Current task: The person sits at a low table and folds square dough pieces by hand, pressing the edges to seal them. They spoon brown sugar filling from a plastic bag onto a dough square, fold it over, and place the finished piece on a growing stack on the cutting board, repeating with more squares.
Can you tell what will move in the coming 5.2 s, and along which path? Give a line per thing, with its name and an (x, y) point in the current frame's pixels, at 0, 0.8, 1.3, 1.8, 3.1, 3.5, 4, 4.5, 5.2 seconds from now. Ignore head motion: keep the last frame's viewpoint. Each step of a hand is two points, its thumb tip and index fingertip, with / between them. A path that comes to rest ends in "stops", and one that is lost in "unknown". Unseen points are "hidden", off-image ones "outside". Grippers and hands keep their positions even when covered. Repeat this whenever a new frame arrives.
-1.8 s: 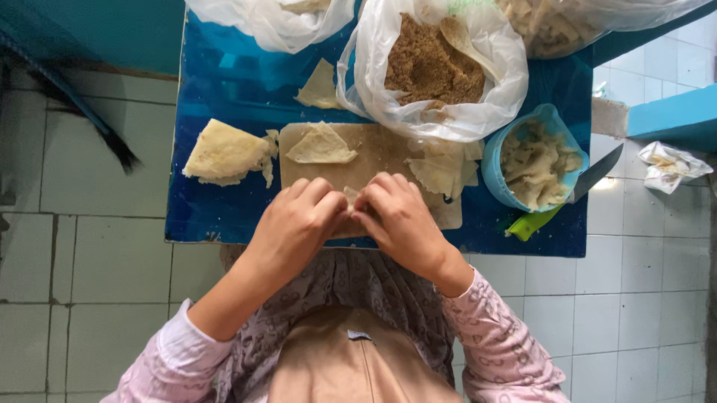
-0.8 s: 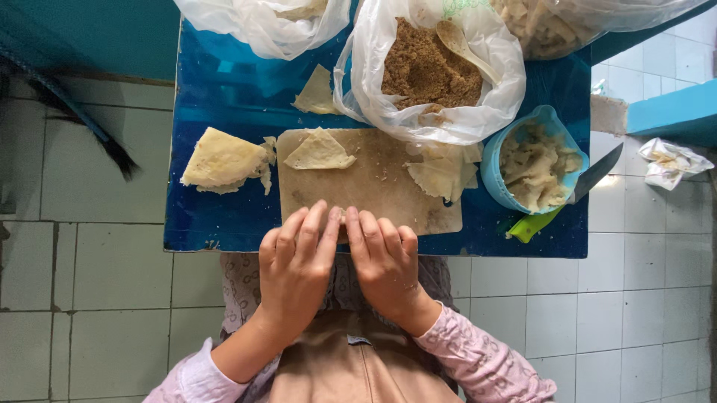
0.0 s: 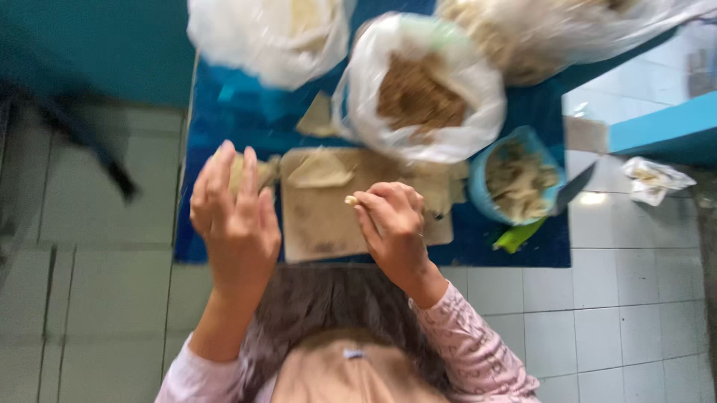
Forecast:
triangular dough wrapper: (320, 171) (369, 168) (351, 212) (348, 219) (347, 225) (346, 223) (345, 222) (349, 223) (346, 216)
cream plastic spoon: (448, 74) (448, 74) (446, 90) (436, 101) (377, 208) (366, 222) (363, 224) (404, 184) (443, 77)
left hand: (263, 195)/(251, 161) (364, 174)/(356, 165) (337, 214)/(327, 198) (329, 224)/(323, 210) (326, 229)/(320, 211) (326, 228)/(320, 209) (327, 227)/(320, 208) (333, 227)/(331, 207) (337, 228)/(336, 223)
right hand: (358, 205)/(359, 193) (456, 91)/(463, 87) (467, 91)/(468, 90) (461, 100)/(462, 100) (411, 209)/(408, 206) (397, 230)/(399, 226) (394, 235)/(394, 233) (436, 194)/(433, 191) (361, 225)/(365, 218)

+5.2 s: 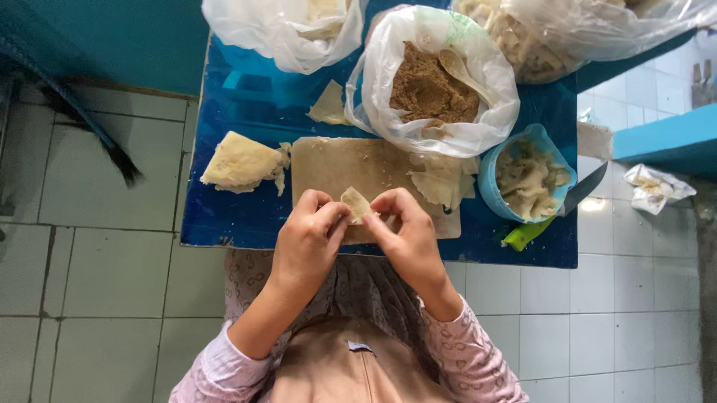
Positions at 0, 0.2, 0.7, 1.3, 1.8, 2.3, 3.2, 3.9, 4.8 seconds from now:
left hand: (346, 217)/(345, 212) (344, 218)/(341, 209) (347, 220)/(347, 210) (343, 231)/(350, 217) (346, 219)/(344, 215) (343, 206)/(340, 198) (335, 204)/(341, 191) (333, 220)/(338, 198) (335, 207)/(342, 181)
right hand: (369, 215)/(374, 208) (363, 215)/(365, 204) (364, 225)/(365, 216) (361, 224)/(362, 217) (365, 229)/(360, 212) (360, 211)/(363, 204) (352, 208)/(355, 199) (356, 219)/(354, 194) (354, 206)/(356, 174)

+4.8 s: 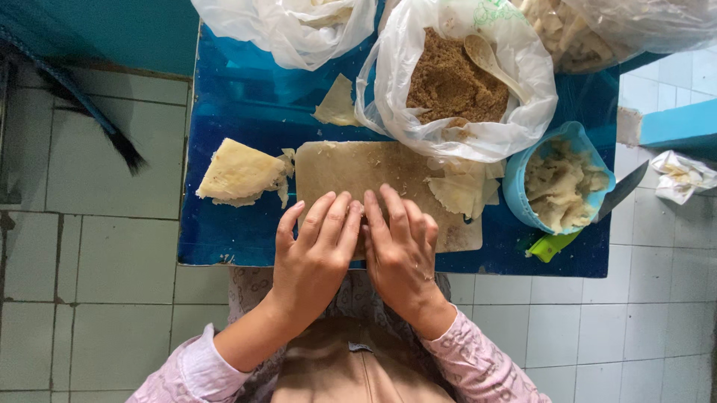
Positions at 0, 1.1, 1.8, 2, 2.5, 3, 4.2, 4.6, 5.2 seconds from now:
triangular dough wrapper: (363, 221) (348, 228) hidden hidden hidden hidden hidden hidden hidden
stack of dough wrappers: (241, 172) (241, 172) (241, 172) (241, 172) (243, 177) (248, 195) (227, 218) (223, 228) (251, 241)
thin dough wrapper: hidden hidden hidden hidden hidden hidden hidden (304, 216) (313, 245)
left hand: (346, 234)/(354, 204) (290, 239)/(270, 210) (274, 245)/(268, 230) (181, 220)/(175, 198) (203, 228)/(182, 198) (222, 220)/(238, 198) (205, 237)/(209, 219) (214, 235)/(229, 227) (326, 277)/(321, 267)
right hand: (368, 230)/(370, 197) (352, 238)/(357, 223) outside (376, 139)/(361, 134) (233, 181)/(235, 169) (294, 203)/(285, 201) (291, 251)/(284, 227) (312, 213)/(306, 204) (336, 252)/(338, 236)

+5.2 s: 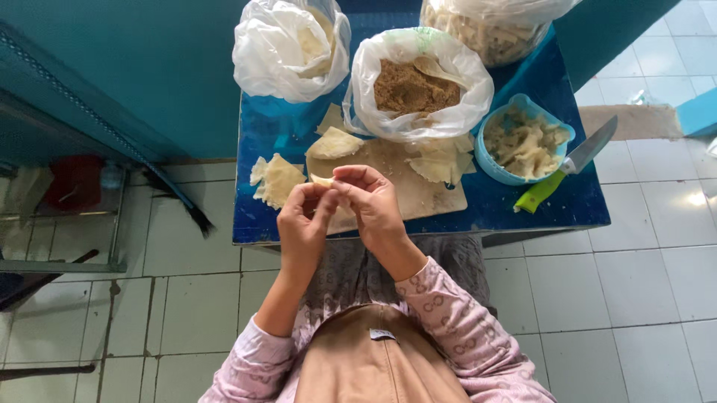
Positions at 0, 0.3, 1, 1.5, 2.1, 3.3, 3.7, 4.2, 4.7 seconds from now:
thin bundle of dough wrappers: (335, 143) (335, 143) (335, 143) (327, 130) (335, 186) (329, 203) (320, 209) (336, 206) hidden
thin dough wrapper: (324, 181) (325, 197) (425, 146) (430, 151) (430, 151) (430, 151) hidden hidden hidden
left hand: (331, 191)/(328, 190) (298, 198)/(301, 198) (272, 187)/(266, 174) (280, 170)/(270, 155) (306, 188)/(314, 185) (327, 209)/(339, 212) (306, 205)/(314, 199) (333, 206)/(332, 199) (321, 161)/(307, 145)
right hand: (340, 182)/(341, 172) (347, 178)/(345, 167) (419, 152)/(419, 141) (334, 132)/(333, 127) (372, 170)/(365, 169) (341, 221)/(343, 212) (423, 165)/(431, 161) (351, 198)/(349, 195) (343, 141)/(343, 133)

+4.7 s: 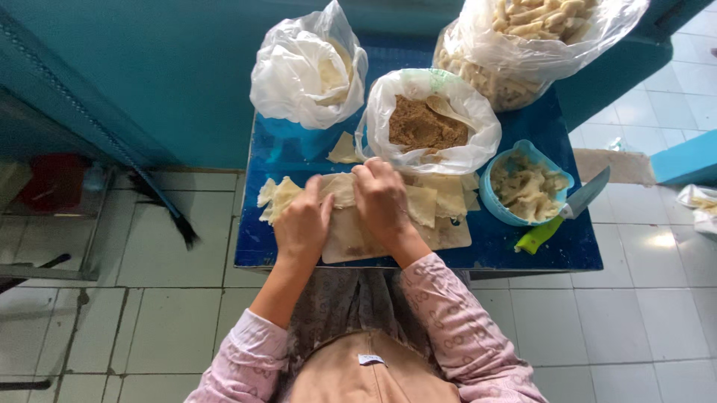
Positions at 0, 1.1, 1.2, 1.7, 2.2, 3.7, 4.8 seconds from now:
thin bundle of dough wrappers: hidden (301, 229) (301, 236) (309, 233) (303, 215) (333, 170) (342, 199)
thin dough wrapper: (421, 205) (421, 205) (421, 205) (421, 205) (421, 205) (421, 205) (438, 194)
thin dough wrapper: hidden (382, 213) (380, 205) (342, 237) (349, 233) (348, 200) hidden
left hand: (331, 194)/(318, 177) (284, 221)/(295, 217) (298, 224)/(304, 224) (327, 233)/(317, 228) (333, 231)/(308, 202) (334, 181)/(325, 160) (335, 216)/(330, 214)
right hand: (356, 177)/(356, 170) (407, 211)/(397, 205) (396, 216)/(394, 209) (368, 229)/(353, 228) (363, 226)/(358, 221) (349, 158)/(346, 160) (430, 203)/(437, 198)

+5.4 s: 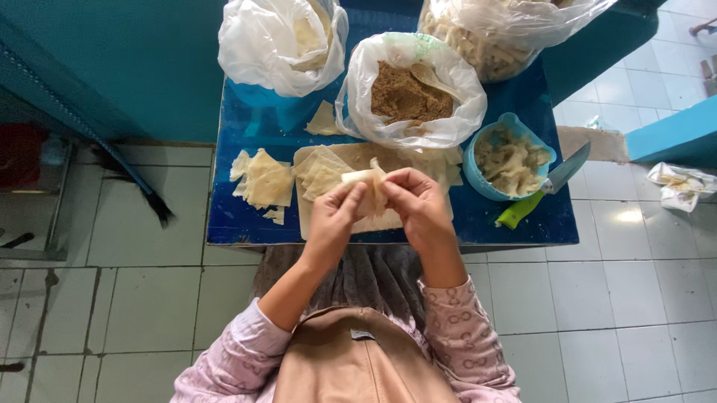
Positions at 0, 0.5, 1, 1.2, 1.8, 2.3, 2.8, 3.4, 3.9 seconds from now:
thin dough wrapper: (367, 188) (341, 193) (350, 202) (361, 201) (332, 214) (337, 228) (325, 198) (334, 178) (334, 178)
left hand: (361, 187)/(373, 181) (319, 191)/(337, 168) (341, 211)/(335, 178) (333, 207)/(343, 189) (319, 209)/(337, 206) (324, 228)/(325, 220) (313, 199)/(310, 190) (295, 204)/(314, 178) (269, 204)/(263, 187)
right hand: (390, 183)/(388, 181) (405, 174)/(410, 174) (368, 192)/(357, 193) (394, 181)/(386, 183) (339, 233)/(334, 220) (348, 218)/(345, 213) (341, 190)/(340, 184) (316, 227)/(319, 215) (423, 160)/(425, 154)

